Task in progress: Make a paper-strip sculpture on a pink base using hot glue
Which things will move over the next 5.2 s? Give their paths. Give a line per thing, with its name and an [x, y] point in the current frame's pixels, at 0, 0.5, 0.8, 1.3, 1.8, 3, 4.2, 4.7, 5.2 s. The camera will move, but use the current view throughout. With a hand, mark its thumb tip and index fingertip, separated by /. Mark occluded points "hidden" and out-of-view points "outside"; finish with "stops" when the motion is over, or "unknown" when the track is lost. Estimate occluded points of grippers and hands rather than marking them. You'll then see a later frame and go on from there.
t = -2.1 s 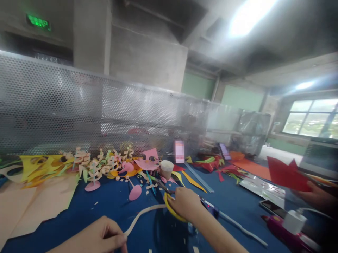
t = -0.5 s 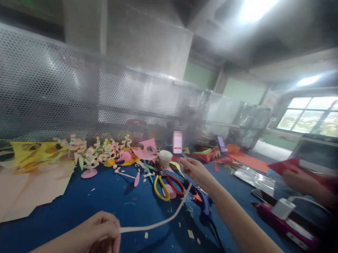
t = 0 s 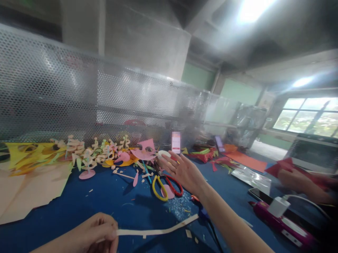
long cream paper strip: [157, 232] [175, 229] stops
right hand: [179, 154]/[170, 152] [183, 150]/[167, 149] [186, 148]/[163, 148] [190, 146]/[166, 148] [189, 147]/[164, 151] [199, 148]/[171, 153] [199, 150]/[167, 159] [186, 151]/[163, 149] [201, 144]/[189, 137]

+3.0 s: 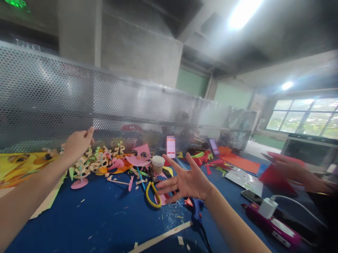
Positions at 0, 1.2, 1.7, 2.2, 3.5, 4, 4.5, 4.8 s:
left hand: [99, 131]/[98, 145] [139, 155]/[140, 164] [180, 166]/[180, 143] [184, 176]/[188, 158] [157, 178]/[152, 184] [154, 174]/[153, 189] [151, 173]/[145, 187] [150, 173]/[145, 186]
right hand: [187, 154]/[161, 159] [187, 156]/[157, 165] [175, 157]/[153, 156] [189, 150]/[179, 143] [190, 147]/[170, 142] [155, 173]/[154, 174] [145, 183]/[149, 185] [158, 167]/[159, 175]

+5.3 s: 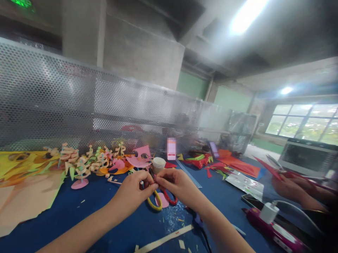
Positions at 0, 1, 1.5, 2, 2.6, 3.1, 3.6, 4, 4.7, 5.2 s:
round pink base with a bare stick: [132, 185] [132, 185] [132, 185] [132, 185] [132, 185] [132, 185] [132, 185] [132, 185] [125, 194] [115, 195]
left hand: [156, 185]/[153, 189] [135, 162]/[163, 177] [138, 162]/[164, 179] [143, 166]/[168, 189] [147, 171]/[164, 204] [164, 199]/[169, 199] [175, 174]/[174, 177] [150, 154]/[144, 170] [126, 179]/[122, 189] [121, 181]/[122, 176]
right hand: [156, 180]/[155, 185] [161, 172]/[157, 164] [180, 156]/[178, 157] [173, 169]/[172, 167] [173, 162]/[172, 167] [195, 155]/[181, 156] [184, 157]/[159, 169] [184, 167]/[186, 164] [144, 224]/[138, 221] outside

